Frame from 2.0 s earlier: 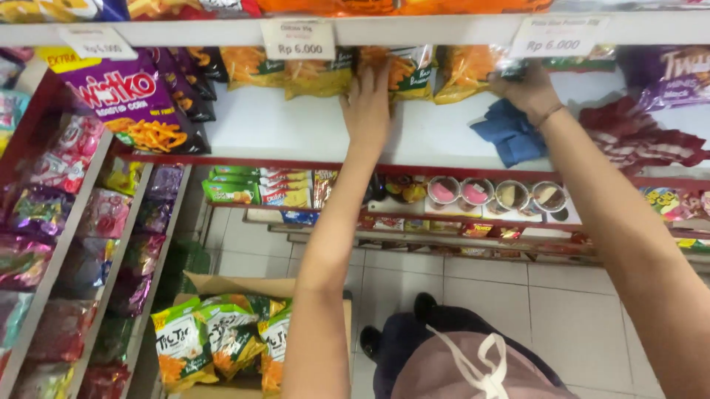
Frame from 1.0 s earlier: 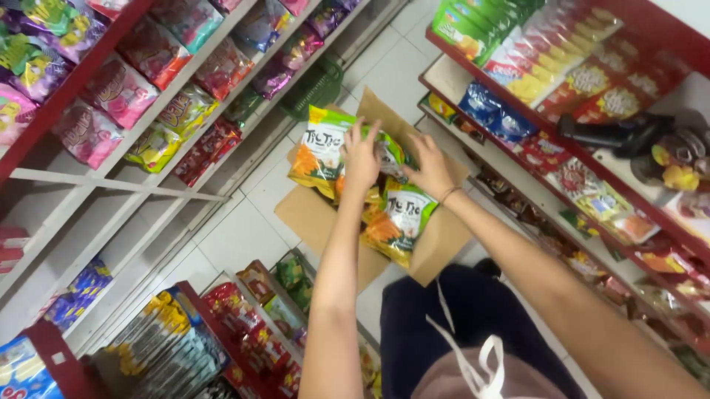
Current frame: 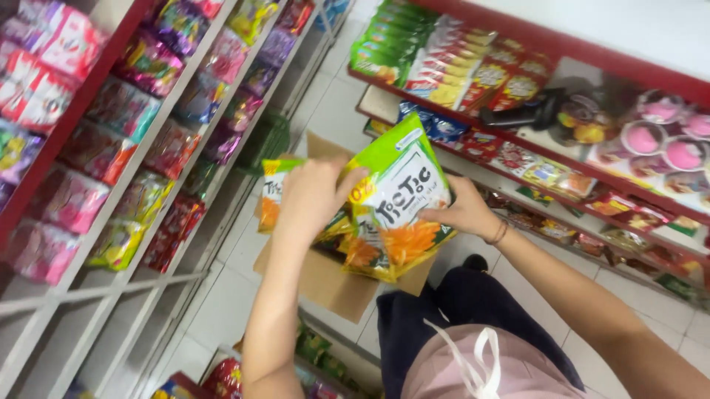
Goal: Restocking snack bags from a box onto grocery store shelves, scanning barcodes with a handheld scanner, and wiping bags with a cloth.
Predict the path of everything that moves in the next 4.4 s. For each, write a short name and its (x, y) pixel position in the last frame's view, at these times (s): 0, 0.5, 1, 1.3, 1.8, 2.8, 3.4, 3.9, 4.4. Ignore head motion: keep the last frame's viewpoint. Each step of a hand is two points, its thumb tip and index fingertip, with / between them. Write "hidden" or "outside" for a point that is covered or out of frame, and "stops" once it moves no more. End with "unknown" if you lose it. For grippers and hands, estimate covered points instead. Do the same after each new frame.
green Tic Tic snack bag: (402, 197) (498, 184) (574, 167) (628, 176) outside outside outside outside outside
black handheld barcode scanner: (527, 113) (527, 113) (536, 111) (542, 110) (552, 107) (659, 234) (608, 152) (521, 109) (522, 86)
left hand: (364, 167)/(348, 168) (425, 137)/(435, 135) (542, 175)/(524, 146) (615, 174)/(599, 152) (533, 125)/(521, 119) (641, 275)/(623, 246) (595, 184)/(572, 161) (505, 127)/(516, 88) (698, 251)/(703, 197)
right hand: (421, 220)/(421, 194) (523, 203)/(506, 174) (606, 204)/(608, 154) (620, 231)/(654, 167) outside outside outside outside outside

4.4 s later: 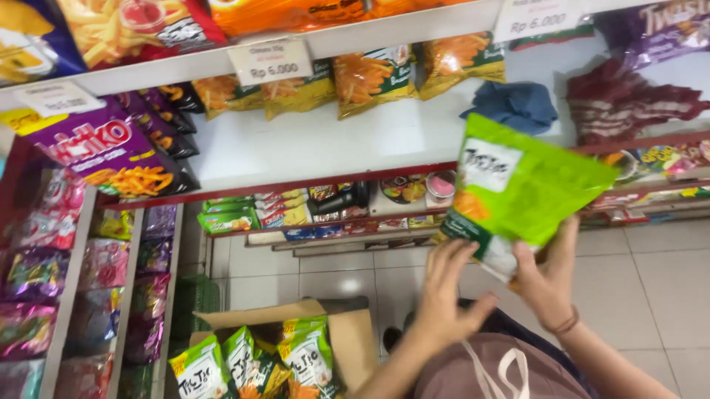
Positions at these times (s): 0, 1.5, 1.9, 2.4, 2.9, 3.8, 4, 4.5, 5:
green Tic Tic snack bag: (516, 199) (224, 90) (229, 94) hidden hidden hidden hidden (243, 95) (243, 95)
green Tic Tic snack bag: (201, 372) (201, 372) (201, 372) (201, 372) (211, 337) (243, 326) (280, 338) (331, 272) (488, 152)
black handheld barcode scanner: (338, 198) (338, 198) (338, 198) (338, 198) (338, 198) (338, 198) (338, 198) (338, 198) (363, 173)
left hand: (485, 289)/(465, 244) (234, 117)/(198, 89) (238, 117)/(198, 94) (239, 336)/(217, 342) (214, 358)/(197, 368) (256, 357)/(207, 348) (240, 336)/(210, 327) (286, 243)/(281, 235) (358, 187)/(343, 162)
right hand: (519, 242)/(547, 202) (264, 114)/(263, 60) (276, 119)/(259, 65) (252, 296)/(225, 261) (238, 348)/(234, 312) (284, 318)/(281, 288) (311, 317)/(300, 293) (353, 293)/(353, 250) (498, 172)/(499, 149)

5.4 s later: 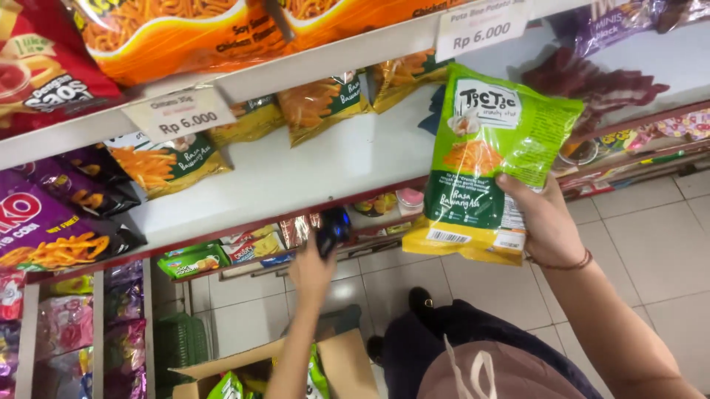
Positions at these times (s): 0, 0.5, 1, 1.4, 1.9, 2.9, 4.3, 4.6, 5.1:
green Tic Tic snack bag: (490, 166) (477, 177) (447, 194) (399, 237) (371, 226) (319, 242) (236, 119) (262, 103) (262, 103)
black handheld barcode scanner: (332, 232) (417, 369) (318, 356) (284, 387) (261, 380) (278, 390) stops
left hand: (336, 251)/(313, 229) (431, 393)/(404, 353) (332, 388)/(301, 374) outside (298, 377)/(261, 374) (235, 232)/(206, 210) (242, 189)/(191, 172) (282, 341)/(254, 336) outside
right hand: (501, 178)/(498, 158) (490, 189)/(485, 167) (463, 211)/(466, 186) (405, 232)/(399, 219) (377, 244)/(386, 217) (348, 266)/(326, 219) (257, 161)/(226, 110) (280, 252)/(258, 209) (266, 377)/(241, 357)

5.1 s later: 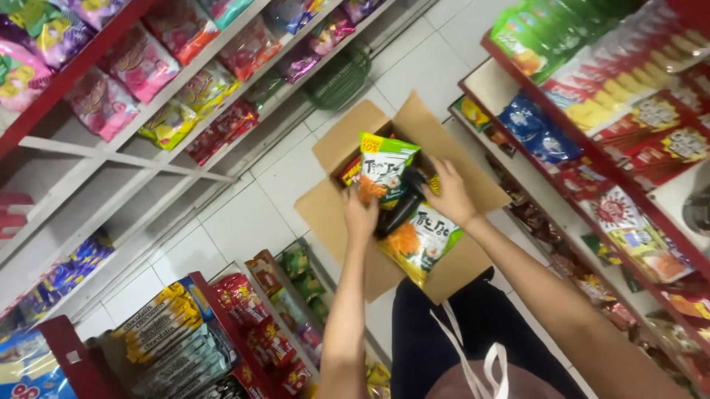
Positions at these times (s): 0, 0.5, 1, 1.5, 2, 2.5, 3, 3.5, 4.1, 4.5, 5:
green Tic Tic snack bag: (384, 168) (381, 171) (381, 174) (403, 208) (541, 258) outside outside outside outside outside hidden
green Tic Tic snack bag: (422, 241) (422, 241) (422, 241) (422, 241) (422, 241) (422, 241) (422, 241) (422, 241) (422, 241) (422, 241) (449, 207)
left hand: (374, 195)/(359, 182) (369, 150)/(366, 152) (361, 170)/(362, 164) (375, 195)/(373, 183) (507, 203)/(489, 162) outside outside outside outside outside (442, 217)/(422, 197)
right hand: (425, 186)/(433, 153) (397, 164)/(411, 140) (395, 170)/(418, 130) (407, 217)/(415, 167) (517, 279)/(559, 213) (606, 361)/(670, 295) outside outside outside outside (515, 208)/(540, 183)

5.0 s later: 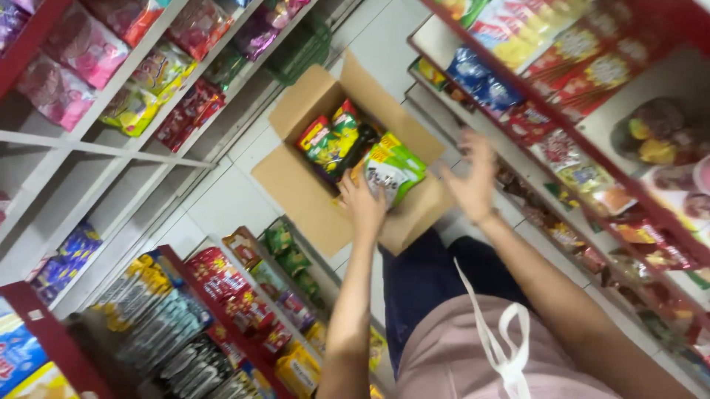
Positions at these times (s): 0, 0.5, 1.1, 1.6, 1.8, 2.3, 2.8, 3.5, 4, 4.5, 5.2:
green Tic Tic snack bag: (386, 174) (385, 198) (370, 179) (384, 186) (391, 206) (558, 206) outside outside outside outside outside
left hand: (382, 185)/(361, 167) (362, 201)/(353, 201) (375, 191)/(360, 162) (344, 137)/(339, 129) (389, 165)/(388, 142) (497, 156)/(503, 126) (642, 276)/(645, 227) outside outside outside outside
right hand: (441, 166)/(460, 137) (408, 180)/(419, 182) (403, 143)/(404, 134) (388, 211)/(402, 168) (391, 227)/(409, 174) (525, 233)/(578, 182) (670, 282)/outside outside outside outside outside

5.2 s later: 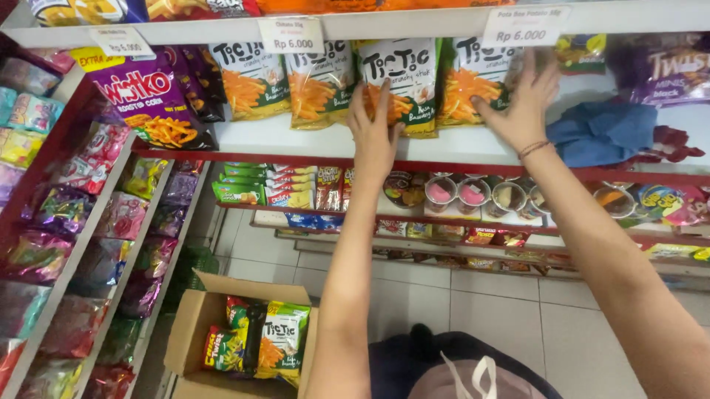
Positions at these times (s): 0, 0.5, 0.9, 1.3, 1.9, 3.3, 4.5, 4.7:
green Tic Tic snack bag: (479, 82) (416, 125) hidden hidden hidden hidden hidden hidden
green Tic Tic snack bag: (282, 341) (282, 341) (287, 323) (307, 319) (280, 321) (269, 315) (295, 222) (292, 224)
black handheld barcode scanner: (254, 335) (254, 335) (254, 335) (254, 335) (254, 335) hidden (281, 362) (280, 367)
left hand: (400, 125)/(387, 81) (413, 145)/(397, 121) (306, 336)/(279, 335) (310, 333)/(302, 343) (291, 341)/(271, 337) (212, 298)/(219, 299) (287, 380)/(273, 364) (288, 382)/(272, 362)

